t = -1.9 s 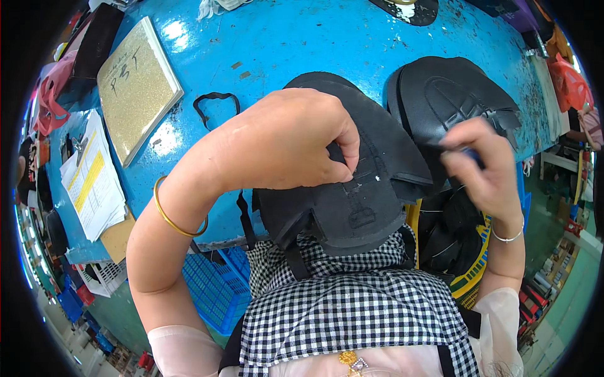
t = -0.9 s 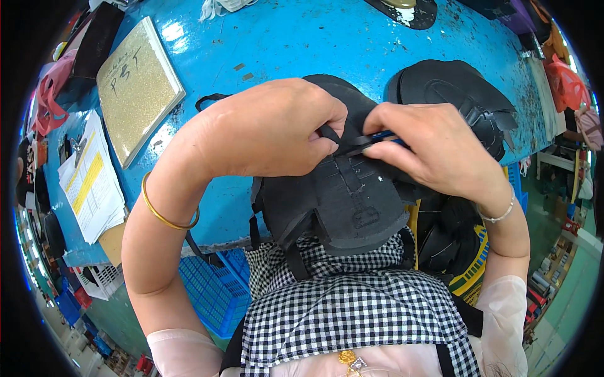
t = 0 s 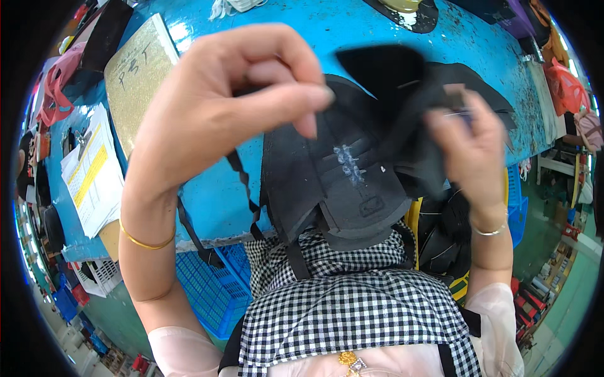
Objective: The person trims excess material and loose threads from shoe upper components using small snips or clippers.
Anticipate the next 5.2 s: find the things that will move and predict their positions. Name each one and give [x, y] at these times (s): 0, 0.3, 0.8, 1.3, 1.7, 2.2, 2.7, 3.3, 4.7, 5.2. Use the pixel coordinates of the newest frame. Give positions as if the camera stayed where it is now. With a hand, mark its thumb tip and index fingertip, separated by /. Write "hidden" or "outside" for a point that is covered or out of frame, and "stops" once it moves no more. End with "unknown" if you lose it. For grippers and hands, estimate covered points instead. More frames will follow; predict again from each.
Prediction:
blue-handled thread snips: [459, 111] [545, 138] [376, 184] [391, 147] [386, 134] [357, 156] [541, 132] [393, 178] [363, 148] [365, 124]
long black tape strip: [242, 177] [256, 198] [262, 213] [263, 213] [265, 211] [230, 174] [255, 204] [257, 204] [191, 169] [191, 169]
black leather shoe upper: [406, 108] [465, 117] [465, 117] [465, 117] [465, 117] [465, 117] hidden hidden hidden hidden
black leather shoe upper: [335, 165] [335, 165] [357, 162] [349, 163] [346, 163] [332, 157] [464, 113] stops
black leather shoe upper: hidden hidden hidden hidden hidden hidden [356, 165] [350, 164] [333, 157] [333, 157]
left hand: [330, 101]/[321, 97] [350, 169]/[348, 160] [335, 150]/[332, 134] [332, 138]/[329, 127] [323, 119]/[318, 115] [294, 54]/[291, 56] [345, 171]/[342, 162] [336, 149]/[329, 135] [332, 233]/[339, 224] [337, 221]/[339, 216]
right hand: [441, 121]/[436, 108] [532, 135]/[524, 123] [395, 183]/[402, 173] [385, 153]/[396, 136] [378, 150]/[389, 132] [364, 156]/[365, 138] [527, 137]/[521, 120] [394, 181]/[401, 171] [358, 156]/[364, 139] [355, 136]/[362, 123]

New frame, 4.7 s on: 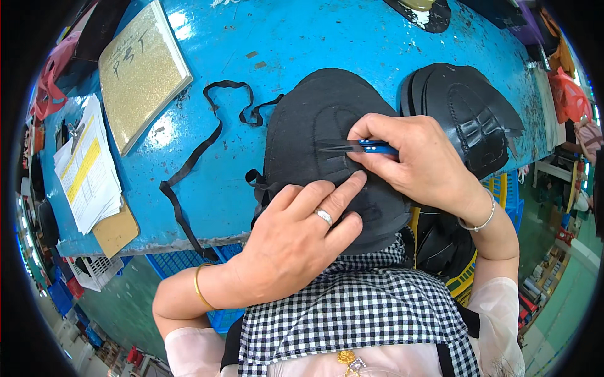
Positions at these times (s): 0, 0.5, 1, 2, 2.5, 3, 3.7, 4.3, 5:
blue-handled thread snips: [362, 147] [365, 122] [345, 176] [545, 147] [373, 186] [366, 160] [370, 159] [300, 171] [450, 160]
long black tape strip: [184, 170] [184, 170] [183, 169] [253, 219] [253, 219] [253, 217] [248, 192] [175, 183] [172, 181]
black leather shoe upper: [332, 156] [332, 156] [339, 146] [453, 90] [453, 90] [453, 90] [453, 90] [453, 90] hidden
black leather shoe upper: hidden hidden hidden [354, 163] [346, 163] [343, 164] [332, 159] [336, 134] [454, 120]
left hand: [330, 233]/[337, 225] [335, 221]/[337, 216] [300, 178]/[302, 171] [332, 174]/[328, 166] [330, 168]/[326, 155] [320, 147]/[318, 138] [303, 101]/[293, 100] [302, 229]/[303, 230] [324, 203]/[322, 206]
right hand: [357, 155]/[364, 138] [355, 135]/[361, 121] [363, 171]/[359, 152] [535, 145]/[526, 130] [388, 183]/[394, 175] [378, 159]/[380, 152] [366, 167]/[375, 143] [339, 167]/[332, 152] [451, 159]/[460, 148]

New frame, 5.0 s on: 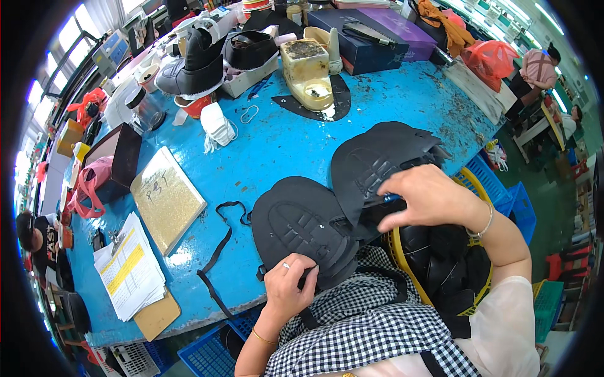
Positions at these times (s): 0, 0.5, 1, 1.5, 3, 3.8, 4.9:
blue-handled thread snips: [387, 198] [365, 177] [381, 144] [301, 257] [353, 224] [329, 236] [298, 260]
long black tape strip: [205, 270] [207, 271] [204, 266] [203, 278] [250, 274] [250, 275] [242, 255]
black leather shoe upper: [377, 170] [392, 161] [393, 147] [369, 162] stops
left hand: [314, 268]/[311, 268] [315, 269]/[314, 269] [263, 275]/[267, 267] [238, 288]/[237, 279] [305, 240]/[305, 237] [294, 230]/[290, 219] [258, 187]/[263, 186]
right hand: [387, 196]/[391, 186] [373, 175]/[362, 165] [383, 152]/[370, 144] [319, 248]/[304, 230] [352, 224]/[350, 216] [338, 233]/[336, 225] [319, 250]/[308, 234]

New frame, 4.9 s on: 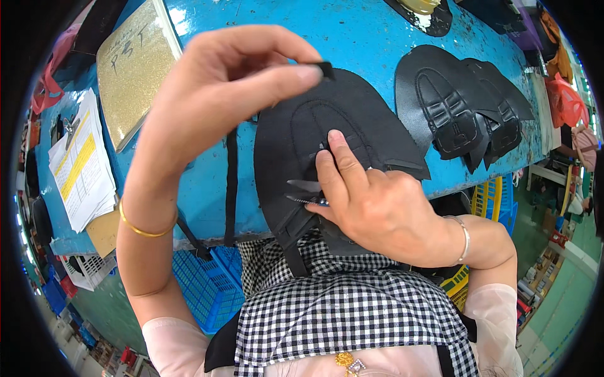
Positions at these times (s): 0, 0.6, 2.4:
blue-handled thread snips: [310, 193] [307, 199] [384, 174]
long black tape strip: [231, 184] [181, 176] [236, 214]
black leather shoe upper: [330, 151] [323, 154] [459, 111]
left hand: [298, 68]/[304, 70] [77, 49]/[97, 32] [316, 154]/[315, 142]
right hand: [342, 188]/[337, 161] [331, 193]/[329, 171] [388, 178]/[394, 166]

